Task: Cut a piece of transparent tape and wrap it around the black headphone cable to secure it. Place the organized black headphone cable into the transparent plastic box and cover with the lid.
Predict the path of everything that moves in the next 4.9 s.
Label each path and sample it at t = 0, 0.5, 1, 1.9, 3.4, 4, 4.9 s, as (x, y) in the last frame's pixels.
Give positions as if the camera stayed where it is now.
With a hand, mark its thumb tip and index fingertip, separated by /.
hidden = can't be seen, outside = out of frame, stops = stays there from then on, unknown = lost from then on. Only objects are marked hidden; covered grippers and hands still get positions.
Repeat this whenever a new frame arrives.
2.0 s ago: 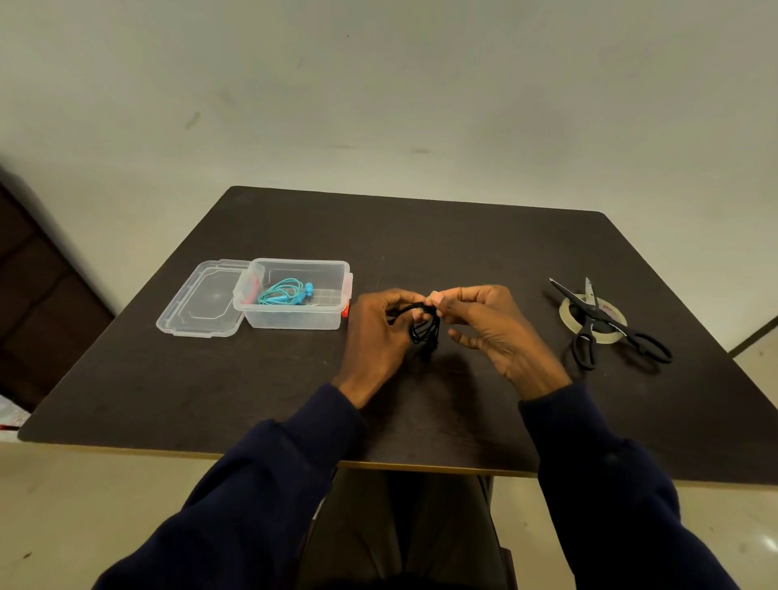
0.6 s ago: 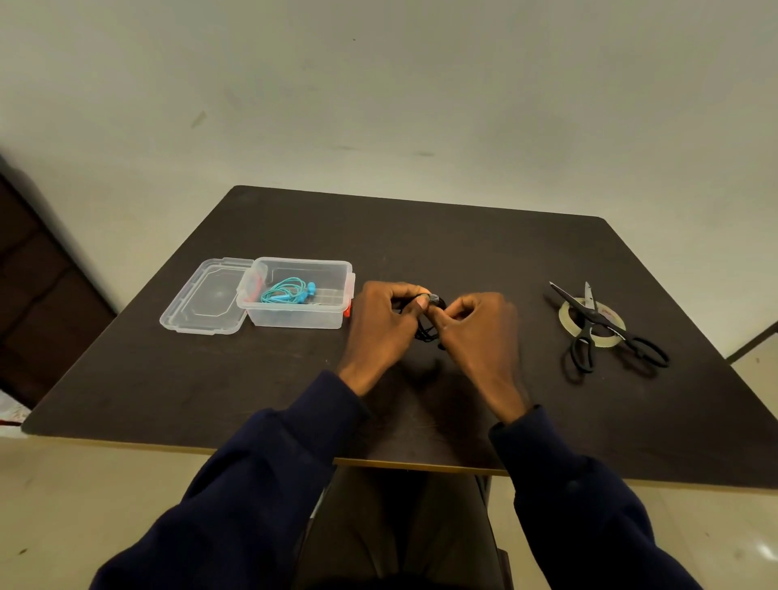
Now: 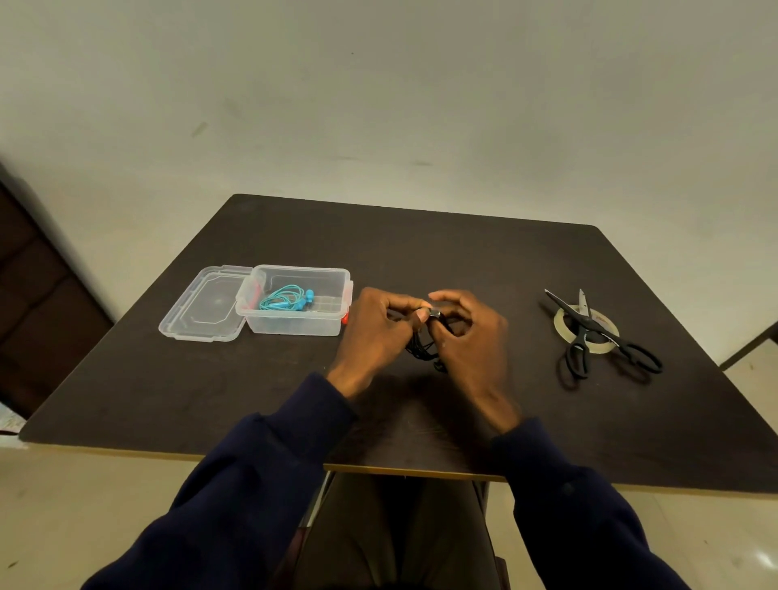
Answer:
black coiled headphone cable: (427, 339) (425, 346) (427, 350) (419, 352) (422, 316) (439, 296) (430, 325)
transparent plastic box: (295, 300) (295, 300) (295, 300) (295, 300) (299, 301) (396, 327) (408, 330)
left hand: (425, 311)/(432, 304) (420, 323)/(427, 313) (423, 328)/(423, 314) (415, 319)/(418, 325) (251, 281)/(233, 272) (352, 316)/(349, 310) (368, 322)/(359, 314)
right hand: (425, 315)/(433, 294) (439, 309)/(442, 293) (436, 311)/(450, 295) (446, 335)/(433, 319) (431, 291)/(434, 287) (448, 269)/(454, 267) (443, 313)/(454, 298)

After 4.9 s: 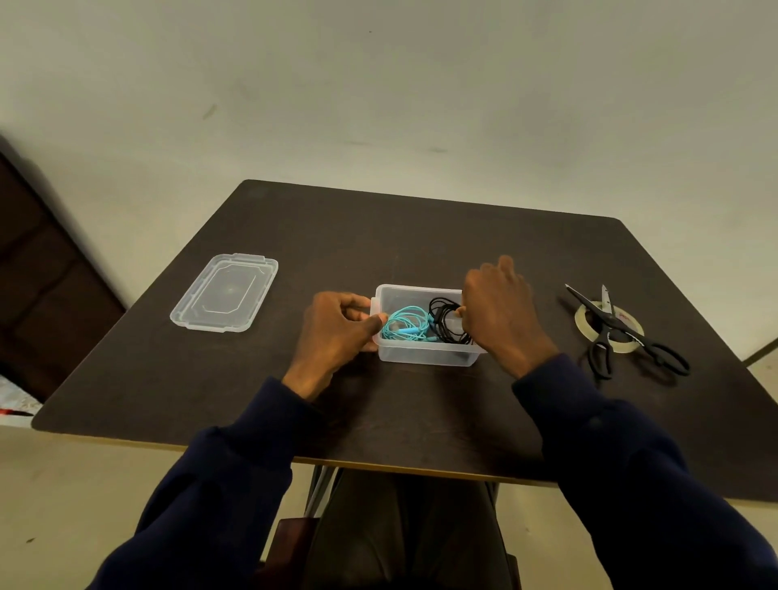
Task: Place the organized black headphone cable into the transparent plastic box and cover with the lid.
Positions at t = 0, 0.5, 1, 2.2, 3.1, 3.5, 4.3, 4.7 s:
transparent plastic box: (428, 326) (430, 327) (432, 331) (432, 331) (409, 331) (408, 331) (431, 324) (419, 325)
left hand: (385, 316)/(375, 307) (389, 319)/(393, 285) (424, 294)/(435, 282) (381, 297)/(380, 280) (375, 301)/(368, 291) (377, 301)/(370, 295) (380, 307)/(377, 303) (361, 310)/(360, 304)
right hand: (461, 308)/(473, 292) (457, 298)/(470, 299) (460, 284)/(465, 294) (440, 315)/(442, 294) (399, 319)/(407, 291) (395, 310)/(405, 284) (487, 316)/(484, 314) (479, 313)/(473, 312)

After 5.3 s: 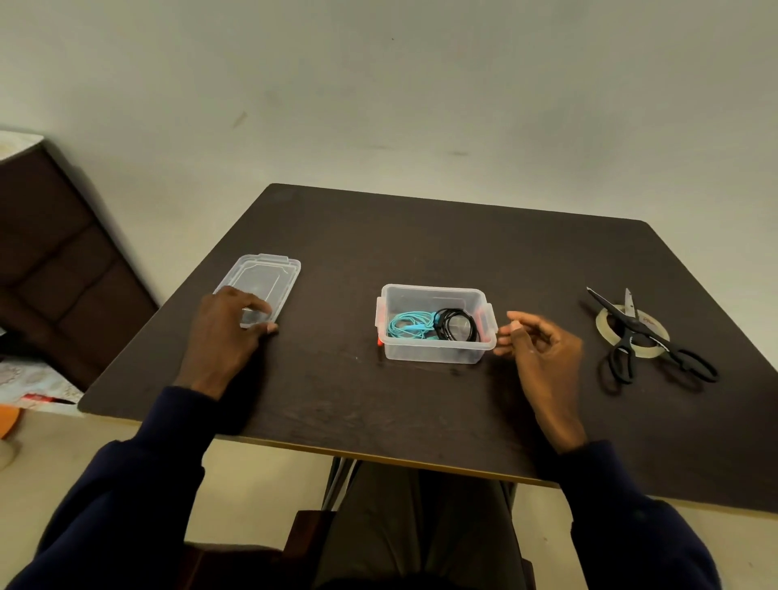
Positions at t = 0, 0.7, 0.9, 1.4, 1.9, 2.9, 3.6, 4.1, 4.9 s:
transparent plastic box: (434, 325) (434, 325) (434, 325) (434, 325) (434, 325) (443, 333) (456, 320) (448, 313) (450, 262)
transparent plastic lid: (258, 288) (409, 280) (437, 291) (448, 305) (444, 310) (444, 314) (452, 303) (447, 298) (449, 255)
left hand: (273, 329)/(270, 315) (343, 256)/(349, 257) (376, 254)/(383, 263) (390, 296)/(390, 289) (388, 299)/(394, 292) (395, 301)/(392, 291) (413, 294)/(403, 263) (419, 292)/(417, 270) (429, 275)/(416, 240)
right hand: (516, 322)/(511, 312) (487, 267)/(490, 249) (492, 284)/(498, 264) (500, 298)/(504, 294) (501, 311)/(498, 306) (495, 314)/(497, 316) (507, 297)/(506, 300) (500, 299)/(508, 290) (482, 267)/(493, 261)

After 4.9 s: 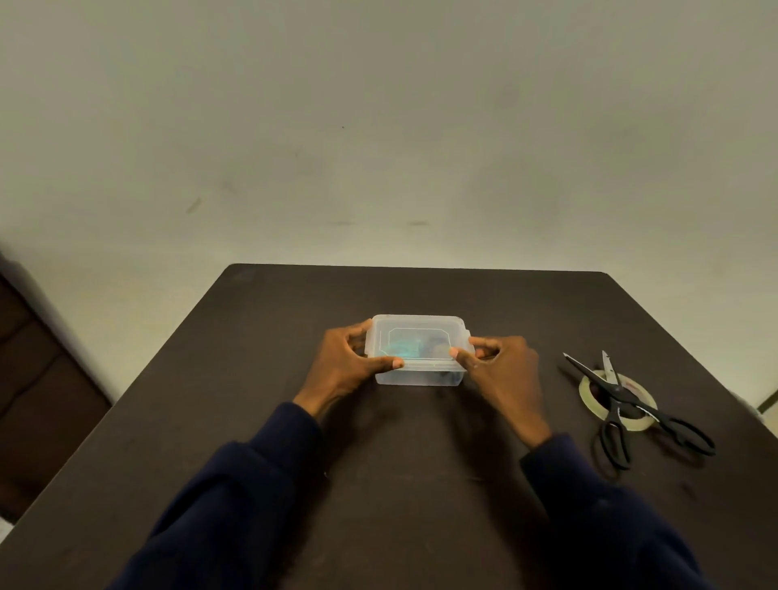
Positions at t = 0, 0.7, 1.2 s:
left hand: (399, 363)/(383, 323) (405, 350)/(386, 312) (405, 348)/(387, 313)

